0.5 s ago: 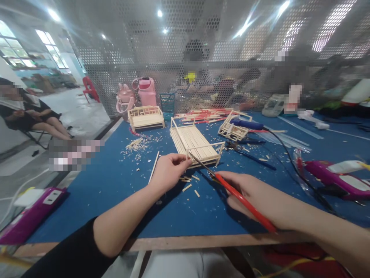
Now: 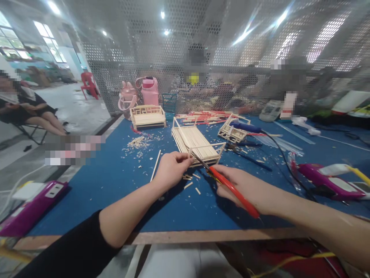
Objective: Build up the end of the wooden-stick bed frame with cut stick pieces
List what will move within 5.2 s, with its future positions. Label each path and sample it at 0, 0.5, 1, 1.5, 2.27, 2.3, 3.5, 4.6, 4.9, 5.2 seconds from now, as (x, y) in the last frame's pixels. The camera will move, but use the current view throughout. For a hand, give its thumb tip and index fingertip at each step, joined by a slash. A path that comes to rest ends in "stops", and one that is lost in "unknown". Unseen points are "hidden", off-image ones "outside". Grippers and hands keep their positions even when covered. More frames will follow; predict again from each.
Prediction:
scissors with red and yellow handles: (212, 170) (209, 170) (210, 171) (206, 170) (206, 170) (207, 170) (259, 171) (257, 168) stops
short cut wooden stick piece: (198, 191) (198, 191) (198, 191) (198, 191) (198, 191) (198, 191) (198, 191) (196, 184) (203, 158) (197, 155)
left hand: (193, 159)/(193, 161) (192, 159)/(195, 165) (191, 158)/(193, 166) (190, 158)/(192, 165) (191, 159)/(192, 167) (191, 159)/(192, 167) (182, 159)/(180, 147) (178, 153)/(182, 147) (194, 161)/(193, 156) (194, 158)/(191, 162)
right hand: (219, 193)/(214, 186) (202, 181)/(212, 186) (209, 180)/(209, 184) (203, 180)/(215, 193) (211, 186)/(211, 192) (211, 186)/(211, 194) (267, 186)/(286, 184) (198, 182)/(200, 189) (207, 158)/(200, 161) (203, 152)/(196, 156)

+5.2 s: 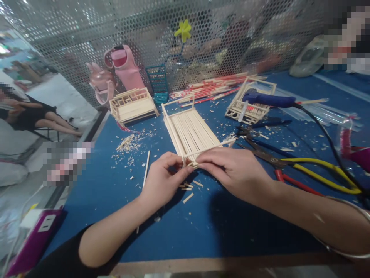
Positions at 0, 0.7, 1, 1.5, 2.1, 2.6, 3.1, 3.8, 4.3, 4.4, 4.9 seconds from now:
short cut wooden stick piece: (194, 164) (189, 161) (195, 159) (192, 159) (189, 160) (190, 159) (192, 161) (201, 160) (196, 159) (195, 160) (193, 161)
long wooden-stick bed frame: (193, 134) (194, 132) (194, 132) (194, 136) (193, 137) (192, 138) (193, 139) (200, 143) stops
left hand: (192, 166)/(188, 173) (190, 164)/(191, 166) (189, 163)/(191, 165) (191, 163)/(188, 167) (190, 169)/(190, 167) (190, 163)/(189, 169) (190, 173)/(194, 168) (174, 168)/(173, 171) (176, 146)/(174, 152) (175, 151)/(177, 142) (193, 164)/(177, 139)
right hand: (201, 161)/(193, 164) (194, 160)/(187, 160) (201, 159)/(192, 160) (197, 162)/(189, 163) (194, 159)/(189, 163) (195, 159)/(189, 162) (197, 161)/(192, 165) (207, 163)/(201, 167) (200, 160)/(194, 165) stops

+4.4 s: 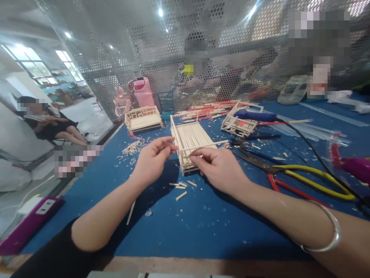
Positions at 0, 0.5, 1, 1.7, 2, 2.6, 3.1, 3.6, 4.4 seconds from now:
short cut wooden stick piece: (189, 157) (188, 158) (189, 159) (188, 158) (188, 158) (187, 159) (188, 158) (188, 158) (210, 229)
left hand: (172, 147)/(175, 142) (186, 159)/(176, 139) (185, 161)/(176, 139) (175, 155)/(177, 155) (187, 160)/(185, 164) (188, 162)/(185, 165) (186, 161)/(185, 164) (186, 160)/(185, 165) (216, 230)/(225, 232)
right hand: (192, 156)/(188, 163) (192, 158)/(187, 164) (193, 158)/(188, 165) (193, 158)/(189, 163) (193, 158)/(188, 162) (193, 158)/(187, 162) (193, 158)/(187, 162) (192, 159)/(187, 163) (235, 231)/(233, 226)

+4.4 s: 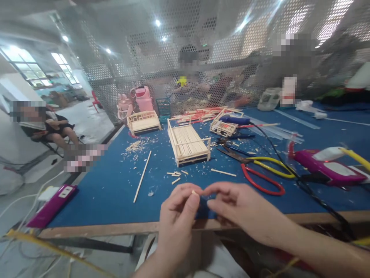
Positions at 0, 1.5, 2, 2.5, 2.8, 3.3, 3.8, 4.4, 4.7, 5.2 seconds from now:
scissors with red and yellow handles: (245, 161) (231, 206) (231, 209) (226, 204) (225, 204) (228, 203) (228, 197) (222, 202) (222, 202) (235, 186)
short cut wooden stick piece: (194, 193) (204, 190) (205, 194) stops
left hand: (198, 192)/(204, 195) (205, 193)/(213, 210) (202, 196)/(207, 221) (206, 196)/(217, 215) (203, 198)/(218, 203) (204, 197)/(216, 202) (203, 194)/(210, 198) (202, 197)/(208, 200) (202, 198)/(208, 200) (208, 197)/(210, 202)
right hand: (210, 193)/(212, 195) (230, 249)/(214, 202) (231, 255)/(211, 209) (224, 219)/(228, 214) (228, 219)/(229, 216) (234, 217)/(236, 219) (233, 213)/(230, 208) (230, 219)/(229, 213) (229, 219)/(227, 213) (220, 196)/(224, 194)

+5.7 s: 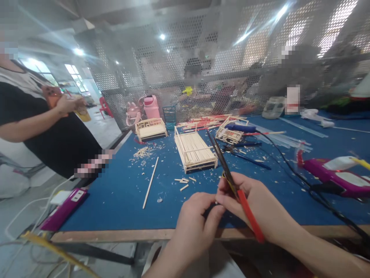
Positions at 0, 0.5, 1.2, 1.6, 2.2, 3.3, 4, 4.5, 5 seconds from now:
scissors with red and yellow handles: (234, 185) (228, 185) (227, 200) (229, 205) (269, 182) (238, 160) stops
short cut wooden stick piece: (217, 202) (202, 190) (208, 195) (208, 199) (207, 202) (197, 159) (192, 159) stops
left hand: (221, 204)/(227, 206) (205, 192)/(211, 207) (205, 198)/(217, 199) (205, 201)/(216, 201) (208, 201)/(205, 220) (187, 170)/(177, 165) (192, 162)/(191, 164) (192, 158)/(191, 161) (191, 158)/(190, 163)
right hand: (217, 195)/(221, 192) (219, 203)/(228, 197) (221, 225)/(231, 212) (220, 227)/(235, 217) (265, 187)/(290, 201) (199, 158)/(196, 161) (196, 157)/(192, 160) (195, 156)/(191, 161) (240, 168)/(232, 168)

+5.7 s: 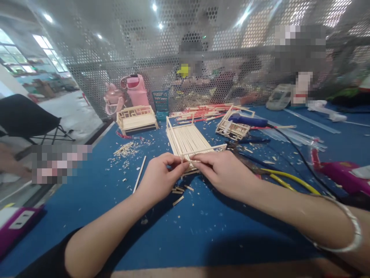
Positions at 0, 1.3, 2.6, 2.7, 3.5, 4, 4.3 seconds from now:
short cut wooden stick piece: (190, 161) (188, 167) (189, 166) (189, 166) (196, 182) (192, 190) hidden
left hand: (187, 163)/(187, 169) (186, 175)/(192, 174) (173, 163)/(177, 152) (170, 163)/(174, 147) (199, 187)/(190, 208) (193, 182)/(185, 202) (165, 149)/(165, 168)
right hand: (197, 162)/(189, 167) (192, 165)/(188, 172) (193, 166)/(189, 170) (192, 166)/(190, 171) (206, 185)/(200, 189) (235, 137)/(226, 134) (237, 127)/(238, 121)

